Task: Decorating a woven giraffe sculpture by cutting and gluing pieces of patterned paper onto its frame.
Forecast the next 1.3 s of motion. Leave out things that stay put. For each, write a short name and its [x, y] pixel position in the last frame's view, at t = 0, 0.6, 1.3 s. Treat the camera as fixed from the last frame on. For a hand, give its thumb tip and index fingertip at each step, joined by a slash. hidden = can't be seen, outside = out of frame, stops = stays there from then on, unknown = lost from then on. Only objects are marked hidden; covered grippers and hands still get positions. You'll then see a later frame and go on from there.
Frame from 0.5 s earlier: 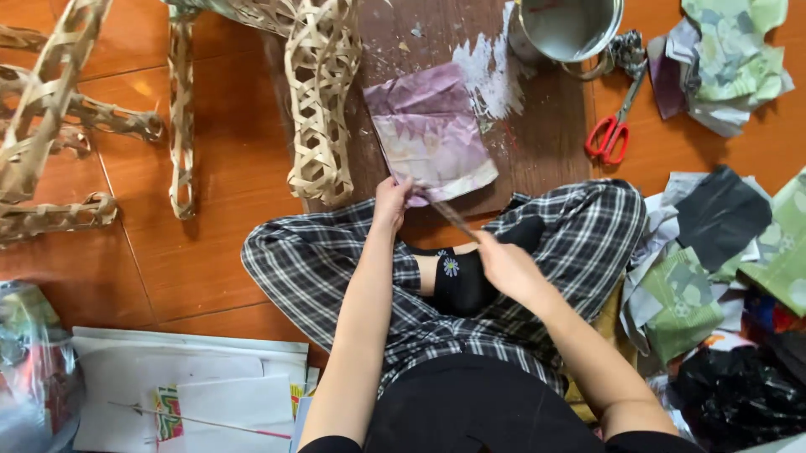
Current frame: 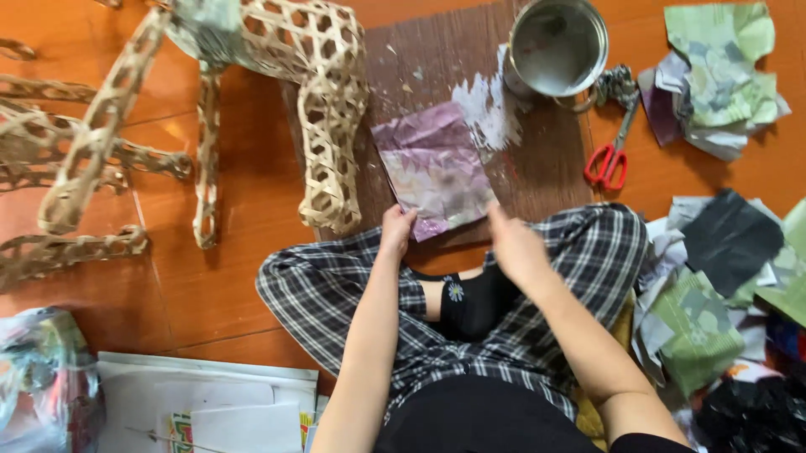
purple patterned paper sheet: [435, 170] [438, 165] [446, 154]
thin glue brush: [485, 211] [548, 70] [568, 69]
left hand: [417, 207]/[415, 203] [421, 199]/[424, 201] [424, 191]/[429, 192]
right hand: [501, 228]/[497, 208] [556, 105]/[559, 81] [447, 199]/[445, 196]

